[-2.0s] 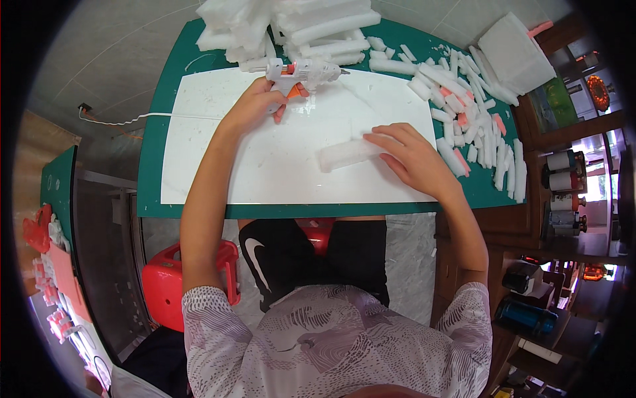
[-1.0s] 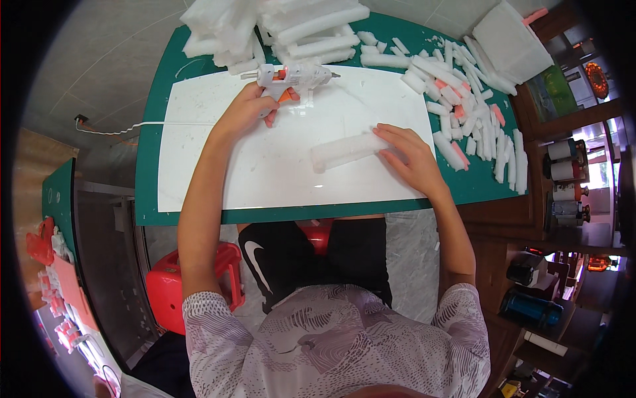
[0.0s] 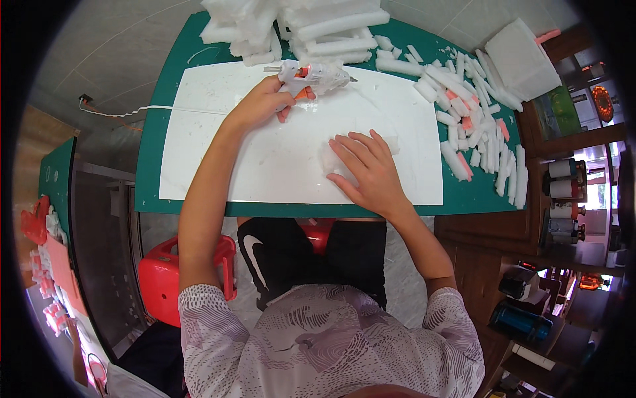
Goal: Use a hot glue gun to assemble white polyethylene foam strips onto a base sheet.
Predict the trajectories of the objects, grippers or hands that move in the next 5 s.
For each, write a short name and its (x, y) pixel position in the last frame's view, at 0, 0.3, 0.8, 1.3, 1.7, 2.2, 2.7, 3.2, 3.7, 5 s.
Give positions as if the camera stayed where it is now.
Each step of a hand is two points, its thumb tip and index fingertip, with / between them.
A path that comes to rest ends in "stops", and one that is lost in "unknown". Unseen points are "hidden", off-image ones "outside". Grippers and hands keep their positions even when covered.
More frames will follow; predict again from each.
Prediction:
right hand: (335, 173)/(333, 143) (334, 174)/(333, 145) (334, 172)/(333, 146) (334, 175)/(331, 149) (330, 174)/(331, 148) (331, 173)/(331, 149) (331, 172)/(332, 149) (330, 173)/(333, 147) (343, 168)/(355, 133) (341, 169)/(351, 136)

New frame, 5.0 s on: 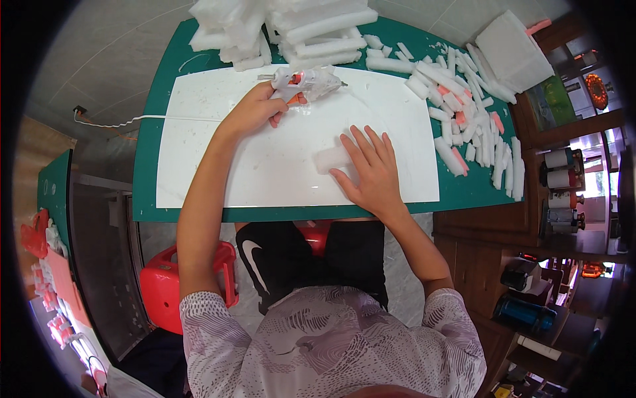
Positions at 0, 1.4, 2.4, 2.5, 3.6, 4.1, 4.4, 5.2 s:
white hot glue gun: (303, 83) (291, 89) (285, 87) (285, 87) (281, 86) (280, 89) (285, 88) (286, 88)
left hand: (283, 103)/(290, 95) (277, 107)/(287, 95) (271, 106)/(282, 93) (271, 106)/(283, 94) (269, 106)/(280, 89) (267, 107)/(277, 88) (272, 106)/(283, 88) (273, 107)/(283, 91)
right hand: (336, 170)/(344, 136) (329, 170)/(343, 138) (325, 170)/(338, 137) stops

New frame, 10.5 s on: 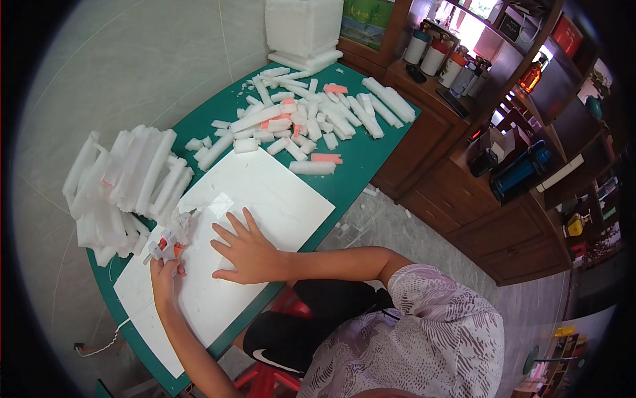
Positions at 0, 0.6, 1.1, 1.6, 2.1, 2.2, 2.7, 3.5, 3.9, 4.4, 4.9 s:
white hot glue gun: (170, 239) (172, 237) (176, 231) (177, 231) (177, 232) (176, 231) (176, 232) (176, 232) (176, 229) stops
rectangular white foam frame: hidden hidden hidden (244, 250) (243, 250) (243, 250) (242, 250) (243, 250) (241, 243) (246, 241) (212, 194)
left hand: (173, 259)/(170, 241) (174, 259)/(171, 238) (177, 256)/(177, 244) (178, 256)/(179, 243) (177, 255)/(178, 244) (178, 254)/(179, 242) (178, 257)/(179, 241) (178, 256)/(180, 240) (178, 254)/(179, 246) (181, 254)/(183, 240) (180, 254)/(183, 238)

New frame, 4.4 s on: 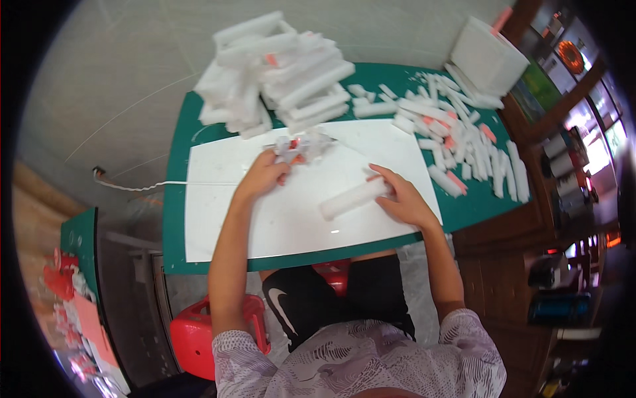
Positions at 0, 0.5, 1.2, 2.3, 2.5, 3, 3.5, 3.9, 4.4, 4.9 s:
white hot glue gun: (300, 147) (299, 144) (308, 142) (295, 148) (289, 148) (275, 150) stops
rectangular white foam frame: (355, 198) (370, 141) outside (265, 13) stops
left hand: (284, 167)/(292, 157) (284, 166)/(295, 156) (293, 163)/(301, 153) (280, 168)/(287, 161) (277, 168)/(283, 159) (268, 168)/(271, 151) stops
right hand: (381, 201)/(373, 166) (398, 157)/(399, 120) outside (476, 126)/(478, 122) (476, 144)/(483, 140) (463, 151)/(475, 147) (463, 151)/(476, 148) (466, 151)/(479, 146) (491, 151)/(488, 147) (482, 151)/(494, 151)

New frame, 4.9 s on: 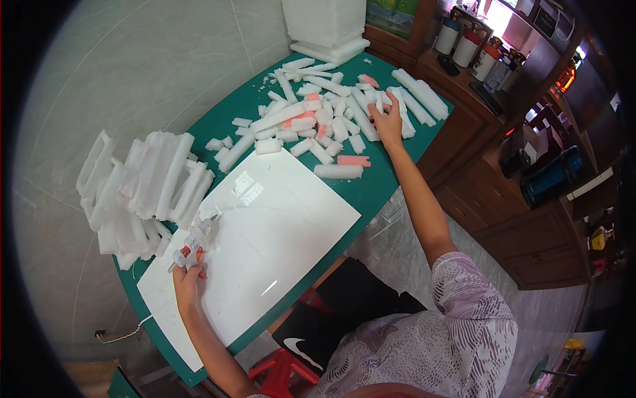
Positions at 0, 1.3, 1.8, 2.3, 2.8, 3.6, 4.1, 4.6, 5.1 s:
white hot glue gun: (194, 244) (195, 245) (197, 243) (197, 244) (196, 244) (197, 240) (202, 234) (175, 233) (177, 234)
pair of long white foam strips: (421, 94) (421, 94) (421, 94) (421, 94) (421, 94) (419, 83) (330, 74) (259, 205) (254, 209)
thick white foam strip: (384, 102) (389, 87) (374, 87) (371, 95) (375, 110) stops
left hand: (196, 263)/(192, 248) (198, 263)/(197, 251) (199, 264)/(195, 250) (198, 263)/(195, 249) (198, 263)/(197, 252) (198, 260)/(197, 249) (200, 259)/(201, 247) (183, 253)/(180, 240) (185, 255)/(182, 241)
right hand: (372, 103)/(385, 93) (385, 106)/(391, 93) (384, 106)/(387, 93) (381, 106)/(384, 94) (383, 90)/(386, 82) (430, 107)/(438, 95) (374, 111)/(367, 87) (304, 193)/(283, 179) (298, 207)/(285, 193)

